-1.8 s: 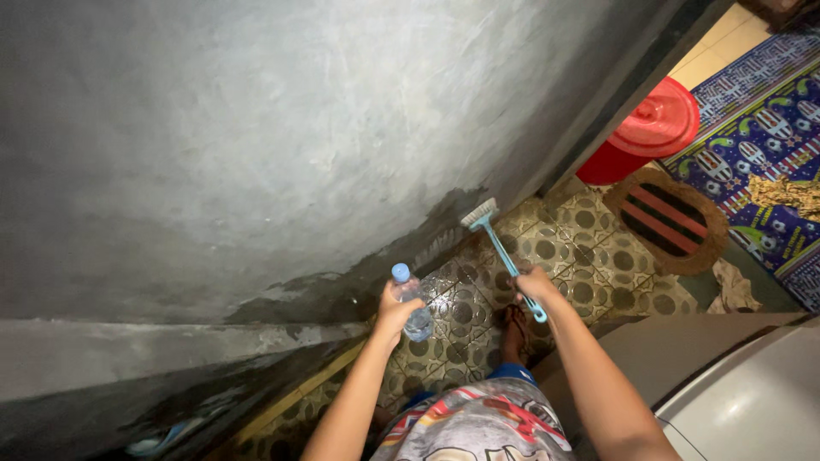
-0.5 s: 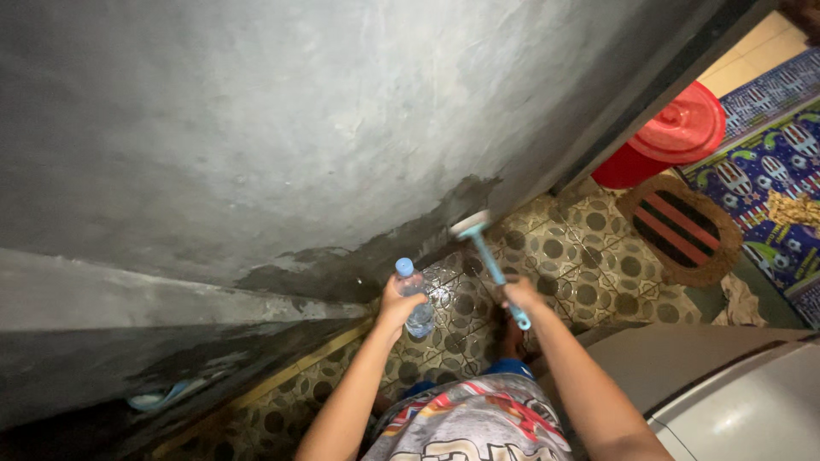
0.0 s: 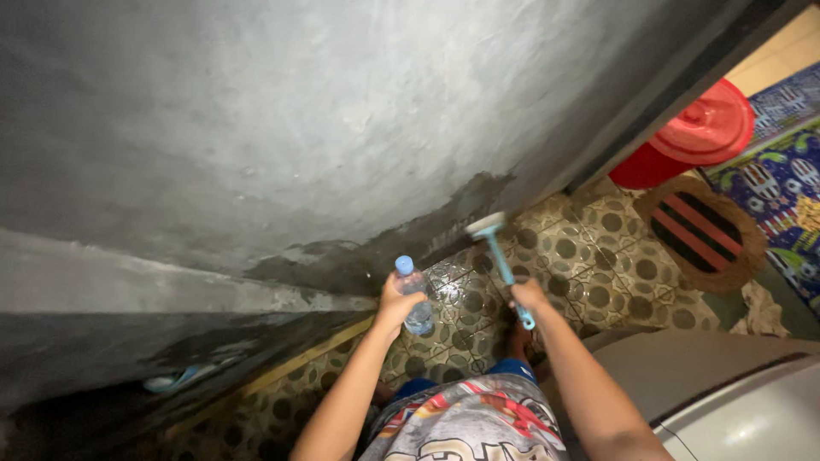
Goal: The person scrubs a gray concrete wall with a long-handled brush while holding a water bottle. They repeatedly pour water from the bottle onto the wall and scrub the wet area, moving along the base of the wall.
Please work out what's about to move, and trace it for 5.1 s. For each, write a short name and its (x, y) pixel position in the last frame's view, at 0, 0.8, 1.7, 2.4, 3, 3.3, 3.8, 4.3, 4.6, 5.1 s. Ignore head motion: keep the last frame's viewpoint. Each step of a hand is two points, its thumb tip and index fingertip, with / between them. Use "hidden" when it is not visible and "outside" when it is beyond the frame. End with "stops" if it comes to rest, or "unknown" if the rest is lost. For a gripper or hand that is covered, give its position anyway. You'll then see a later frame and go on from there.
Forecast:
light blue long-handled scrub brush: (502, 264) (470, 272) (466, 276) (549, 248) (526, 249) (537, 240) (514, 251) (499, 256) (516, 250) (500, 257)
clear plastic water bottle with blue cap: (414, 296) (413, 302) (401, 303) (426, 301) (437, 297) (428, 299) (431, 299) (429, 297) stops
left hand: (423, 298)/(413, 273) (425, 301)/(413, 276) (412, 302)/(400, 277) (435, 300)/(427, 275) (445, 299)/(439, 274) (438, 299)/(430, 276) (440, 300)/(432, 276) (439, 298)/(431, 272) stops
right hand: (511, 287)/(511, 293) (483, 288)/(481, 292) (479, 295)/(474, 291) (543, 269)/(544, 261) (524, 276)/(530, 264) (534, 259)/(536, 251) (509, 273)/(511, 272) (494, 276)/(494, 278) (507, 274)/(506, 269) (494, 281)/(492, 276)

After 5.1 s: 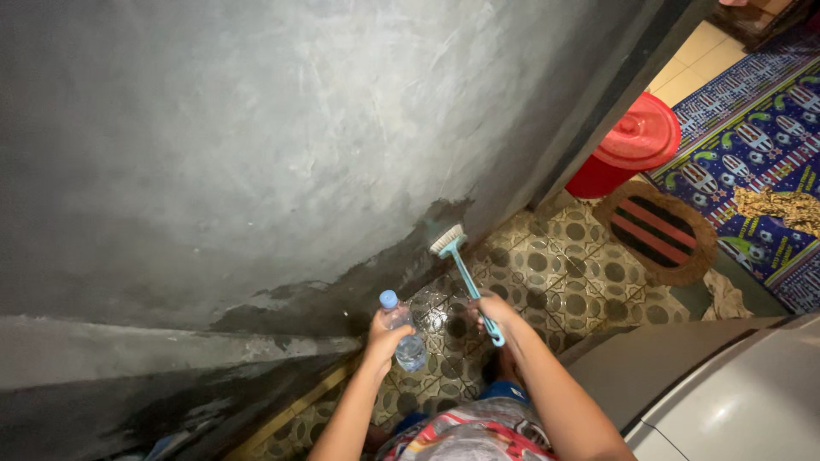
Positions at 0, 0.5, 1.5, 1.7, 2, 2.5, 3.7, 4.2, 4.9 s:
light blue long-handled scrub brush: (469, 282) (462, 289) (465, 309) (434, 302) (449, 304) (432, 291) (468, 290) (461, 302) (460, 297)
clear plastic water bottle with blue cap: (402, 332) (403, 336) (385, 347) (391, 342) (387, 343) (380, 346) (397, 335) (398, 335) (386, 356)
left hand: (411, 331)/(400, 308) (413, 336)/(402, 312) (394, 345)/(380, 322) (399, 341)/(386, 319) (395, 341)/(381, 318) (388, 345)/(375, 321) (407, 334)/(394, 310) (407, 337)/(396, 313) (398, 355)/(380, 333)
right hand: (467, 306)/(465, 301) (461, 306)/(464, 309) (483, 332)/(465, 314) (441, 320)/(440, 315) (457, 322)/(447, 313) (446, 301)/(447, 301) (477, 305)/(481, 314) (476, 322)/(474, 329) (471, 311)/(474, 316)

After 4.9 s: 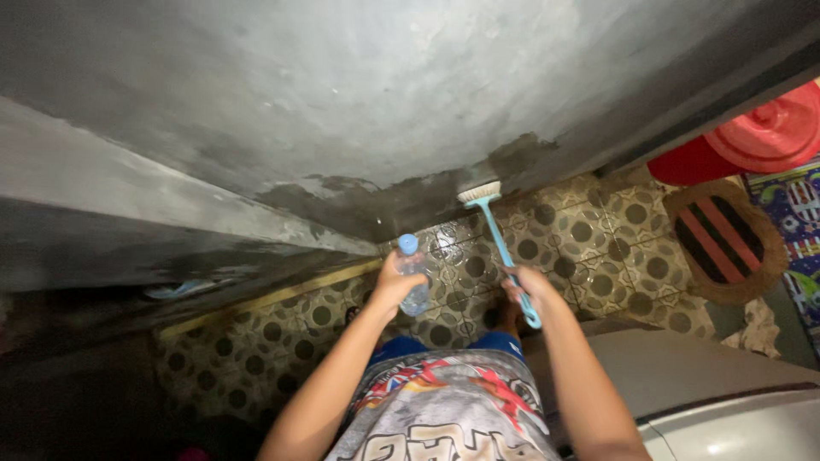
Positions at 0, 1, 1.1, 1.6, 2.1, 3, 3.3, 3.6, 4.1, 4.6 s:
light blue long-handled scrub brush: (501, 248) (492, 247) (496, 248) (500, 246) (502, 248) (509, 255) (503, 242) (481, 244) (511, 267) (502, 265)
clear plastic water bottle with blue cap: (413, 275) (421, 277) (424, 274) (420, 272) (422, 273) (424, 263) (420, 264) (403, 265) (446, 272) (474, 252)
left hand: (424, 279)/(414, 252) (432, 281)/(425, 256) (433, 278)/(427, 252) (430, 275)/(424, 248) (431, 274)/(424, 249) (434, 266)/(428, 240) (431, 267)/(424, 240) (415, 269)/(405, 244) (450, 248)/(443, 231) (492, 214)/(490, 228)
right hand: (505, 266)/(507, 272) (494, 261)/(496, 273) (496, 265)/(499, 273) (501, 263)/(507, 267) (506, 267)/(505, 268) (513, 274)/(516, 277) (499, 258)/(502, 263) (482, 262)/(489, 273) (513, 281)/(511, 286) (503, 279)/(508, 283)

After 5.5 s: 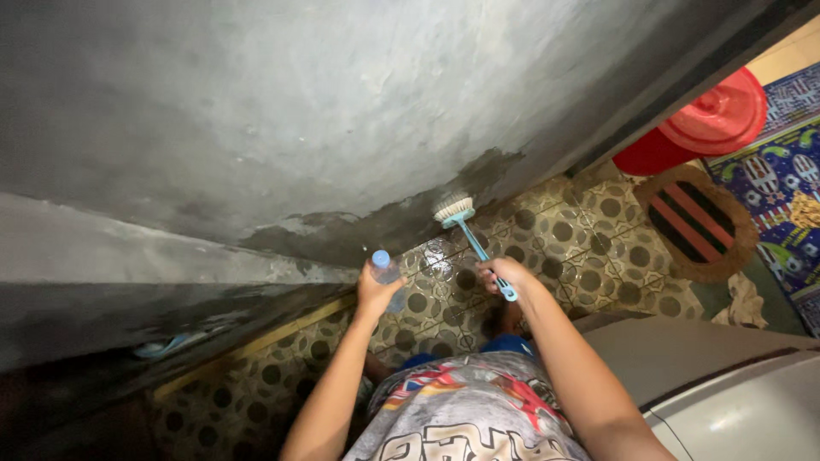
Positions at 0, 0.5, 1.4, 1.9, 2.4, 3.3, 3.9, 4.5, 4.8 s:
light blue long-handled scrub brush: (477, 247) (476, 250) (474, 252) (482, 266) (462, 254) (475, 241) (481, 250) (478, 251) (494, 245)
clear plastic water bottle with blue cap: (388, 282) (385, 281) (380, 297) (372, 296) (377, 297) (381, 301) (382, 299) (391, 288) (379, 291)
left hand: (404, 278)/(387, 264) (401, 280)/(381, 260) (394, 295)/(370, 275) (386, 293)/(363, 273) (390, 294)/(369, 272) (395, 299)/(375, 278) (399, 298)/(379, 275) (405, 286)/(386, 261) (392, 290)/(374, 264)
right hand: (478, 266)/(485, 271) (477, 267)/(483, 271) (484, 272)/(480, 271) (498, 293)/(499, 298) (489, 280)/(488, 274) (488, 266)/(488, 255) (497, 276)/(495, 263) (502, 287)/(501, 278) (505, 278)/(507, 270)

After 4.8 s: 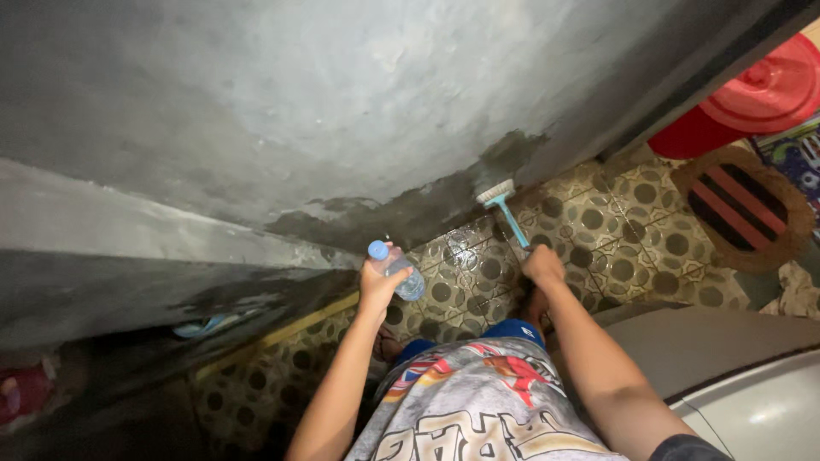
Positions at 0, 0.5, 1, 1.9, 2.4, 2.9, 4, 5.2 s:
light blue long-handled scrub brush: (516, 228) (509, 230) (511, 220) (498, 230) (532, 220) (537, 213) (515, 216) (551, 215)
clear plastic water bottle with blue cap: (397, 271) (401, 274) (405, 279) (418, 273) (420, 270) (420, 271) (422, 279) (448, 241)
left hand: (410, 271)/(393, 245) (413, 272)/(395, 247) (418, 279)/(400, 254) (432, 276)/(418, 248) (434, 273)/(420, 245) (433, 274)/(420, 246) (438, 279)/(421, 253) (463, 245)/(450, 218)
right hand: (527, 261)/(529, 254) (528, 269)/(526, 254) (522, 250)/(527, 245) (522, 262)/(521, 255) (555, 246)/(554, 250) (558, 235)/(562, 239) (535, 225)/(536, 235) (583, 248)/(579, 250)

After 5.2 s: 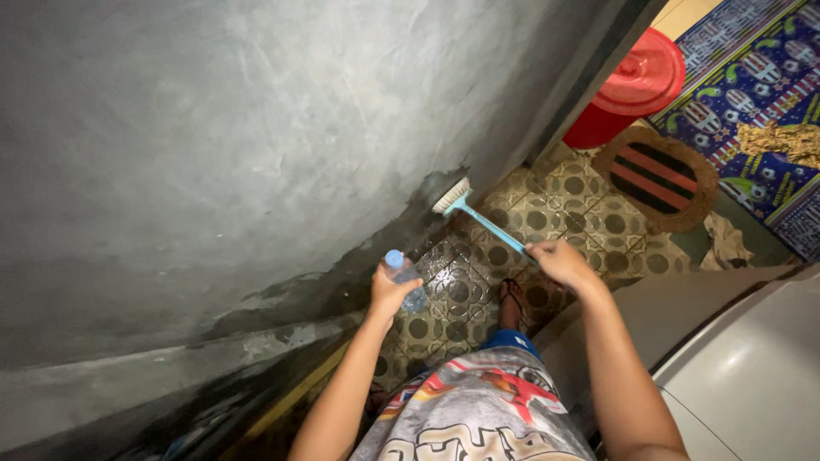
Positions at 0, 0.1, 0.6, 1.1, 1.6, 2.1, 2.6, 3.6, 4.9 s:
light blue long-handled scrub brush: (495, 229) (488, 230) (489, 228) (500, 214) (501, 221) (494, 234) (477, 233) (439, 261) (432, 264)
clear plastic water bottle with blue cap: (405, 282) (407, 285) (402, 298) (394, 304) (396, 308) (393, 308) (391, 307) (379, 314) (382, 328)
left hand: (419, 282)/(401, 258) (422, 284)/(404, 261) (416, 297)/(399, 277) (409, 305)/(388, 282) (410, 307)/(388, 283) (406, 304)/(386, 280) (405, 306)/(384, 283) (396, 315)/(372, 294) (397, 324)/(370, 305)
right hand: (531, 253)/(530, 255) (519, 247)/(517, 249) (514, 241)/(513, 245) (521, 229)/(522, 240) (519, 235)/(518, 238) (514, 248)/(510, 248) (492, 263)/(495, 257) (461, 287)/(459, 279) (448, 285)/(445, 280)

